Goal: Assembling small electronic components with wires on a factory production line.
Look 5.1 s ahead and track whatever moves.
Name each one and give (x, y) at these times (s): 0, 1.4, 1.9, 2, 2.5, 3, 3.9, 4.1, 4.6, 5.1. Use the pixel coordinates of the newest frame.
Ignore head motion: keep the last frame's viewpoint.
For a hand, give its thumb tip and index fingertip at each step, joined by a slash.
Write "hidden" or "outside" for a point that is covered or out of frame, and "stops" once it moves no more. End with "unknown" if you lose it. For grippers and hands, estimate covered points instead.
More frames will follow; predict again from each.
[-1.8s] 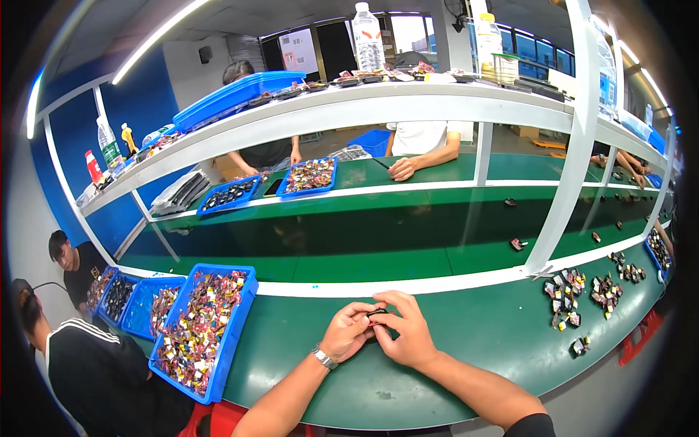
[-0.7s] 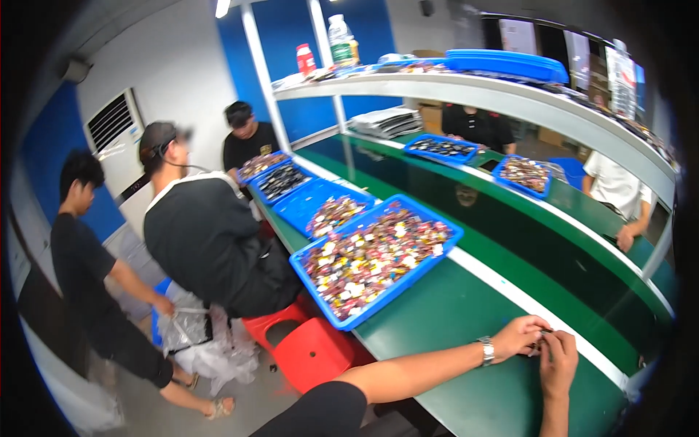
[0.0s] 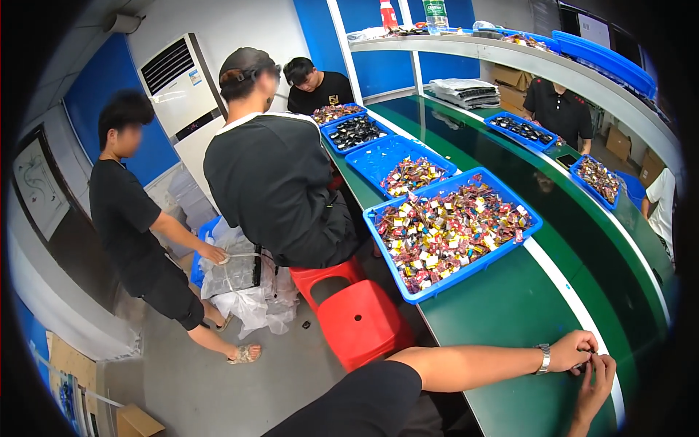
small black wired component: (582, 358) (606, 372) (608, 375) (604, 373) (638, 352) hidden hidden hidden hidden hidden
small black wired component: hidden hidden hidden hidden hidden hidden (580, 436) (598, 377) (591, 371) (587, 373)
left hand: (588, 357)/(593, 353) (575, 354)/(582, 348) (573, 361)/(579, 355) (571, 358)/(577, 353) (574, 353)/(582, 347) (574, 350)/(579, 351) (580, 356)/(581, 356) (588, 355)/(592, 353) (579, 358)/(591, 347) (569, 369)/(586, 352)
right hand: (592, 366)/(596, 357) (580, 359)/(587, 354) (580, 365)/(584, 361) (577, 361)/(580, 359) (625, 342)/(629, 344) unknown

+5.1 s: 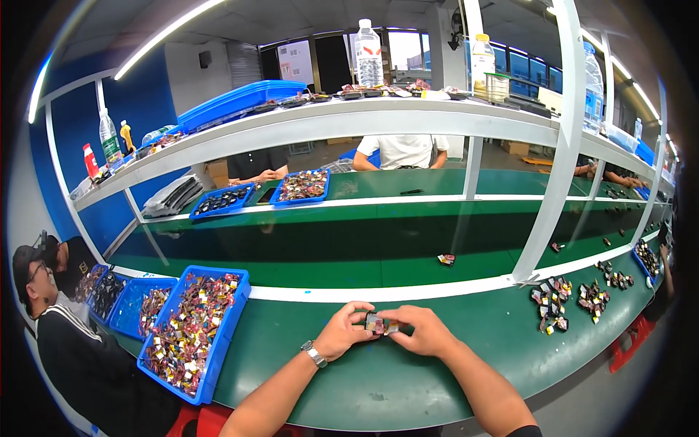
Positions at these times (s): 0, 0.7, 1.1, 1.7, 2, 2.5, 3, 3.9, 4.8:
right hand: (393, 332)/(383, 314) (388, 337)/(382, 330) (383, 328)/(384, 324) (383, 331)/(380, 326) (384, 330)/(380, 326) (381, 331)/(381, 326) (378, 329)/(375, 323) (378, 333)/(373, 324) (383, 328)/(379, 320)

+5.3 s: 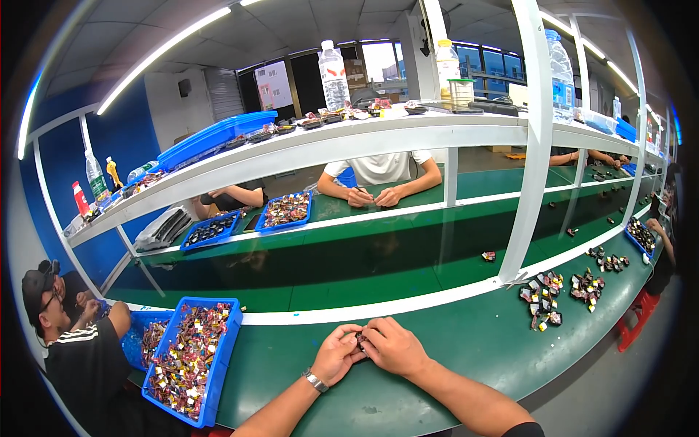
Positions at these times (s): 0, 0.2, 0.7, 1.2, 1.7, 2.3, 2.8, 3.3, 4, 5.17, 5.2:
small black wired component: (360, 340) (360, 340) (361, 346) (366, 342) (344, 294) (364, 295) stops
small black wired component: (554, 319) (554, 319) (554, 319) (554, 319) (552, 318) (451, 356) (367, 345) (368, 347) (371, 346) (369, 339) (369, 339)
left hand: (354, 339)/(358, 329) (356, 340)/(359, 329) (358, 339)/(359, 331) (354, 336)/(354, 327) (331, 290)/(329, 280) (384, 347)/(392, 342) (360, 335)/(367, 323) (365, 340)/(371, 328) (369, 339)/(371, 337) (363, 339)/(367, 331) (364, 339)/(368, 330)
right hand: (366, 341)/(368, 337) (365, 340)/(369, 337) (367, 340)/(366, 334) (389, 341)/(387, 330) (554, 328)/(559, 309) (455, 367)/(447, 341) (377, 350)/(366, 333) (377, 347)/(374, 341) (379, 343)/(377, 340) (372, 347)/(368, 339) (372, 347)/(367, 339)

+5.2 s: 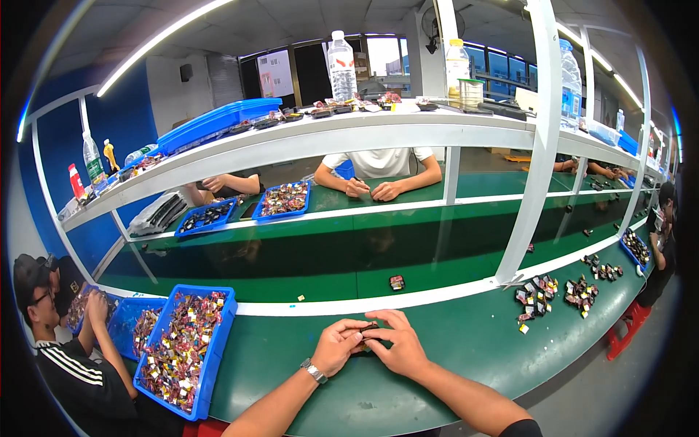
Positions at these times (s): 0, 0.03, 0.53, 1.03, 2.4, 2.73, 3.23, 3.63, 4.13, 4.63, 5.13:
small black wired component: (367, 334) (367, 334) (376, 334) (373, 334) (370, 335) (374, 335) (345, 295) (355, 288) stops
small black wired component: (525, 317) (525, 317) (525, 317) (525, 317) (525, 317) (525, 317) (525, 317) (518, 318) (485, 341) (368, 332) (356, 335)
left hand: (360, 334)/(365, 325) (361, 333)/(365, 325) (357, 334)/(362, 325) (357, 331)/(360, 321) (366, 336)/(367, 324) (366, 337)/(367, 325) (319, 282)/(317, 278) (292, 287)/(292, 280) (319, 314)/(321, 312) (349, 326)/(353, 318) (354, 334)/(356, 318)
right hand: (370, 342)/(365, 334) (370, 342)/(365, 334) (372, 342)/(365, 334) (371, 338)/(369, 330) (375, 332)/(377, 324) (374, 333)/(376, 326) (452, 321)/(456, 309) (524, 327)/(526, 314) (484, 342)/(484, 336) (376, 338)/(379, 332) (367, 337)/(361, 320)

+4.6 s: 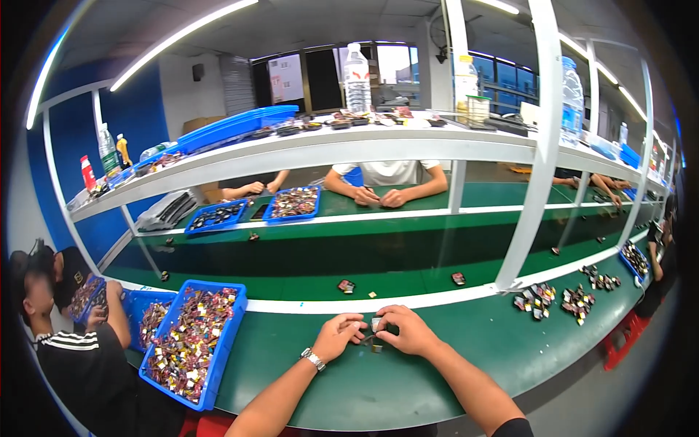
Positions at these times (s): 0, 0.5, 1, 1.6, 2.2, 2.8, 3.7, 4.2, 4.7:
small black wired component: (374, 330) (362, 331) (359, 328) (355, 330) (366, 327) (364, 325) (354, 322) (361, 325) (362, 330)
right hand: (381, 336)/(383, 330) (372, 335)/(368, 317) (368, 353)/(356, 345) (365, 351)/(365, 346) (378, 324)/(378, 322) (384, 317)/(385, 317) (380, 323)/(382, 320) (374, 338)/(374, 325) (371, 336)/(371, 326)

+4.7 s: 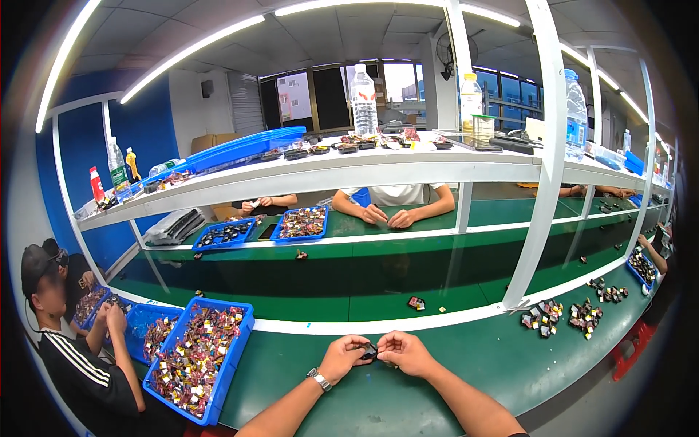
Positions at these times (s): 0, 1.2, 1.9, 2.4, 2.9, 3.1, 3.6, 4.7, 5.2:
small black wired component: (369, 352) (373, 357) (335, 269) (267, 137) hidden hidden hidden hidden hidden
small black wired component: hidden (544, 330) (544, 330) (544, 330) (544, 330) (544, 330) (545, 337) (369, 345) (369, 351)
left hand: (363, 350)/(367, 343) (370, 356)/(380, 346) (330, 260)/(335, 260) (263, 126)/(267, 123) (278, 123)/(295, 107) (320, 221)/(339, 214) (369, 364)/(376, 365) (360, 341)/(372, 337) (368, 351)/(378, 343)
right hand: (378, 357)/(378, 347) (375, 345)/(375, 339) (397, 330)/(396, 328) (390, 340)/(388, 337) (385, 340)/(382, 337) (439, 336)/(440, 328) (538, 345)/(541, 336) (383, 340)/(382, 322) (375, 354)/(377, 342)

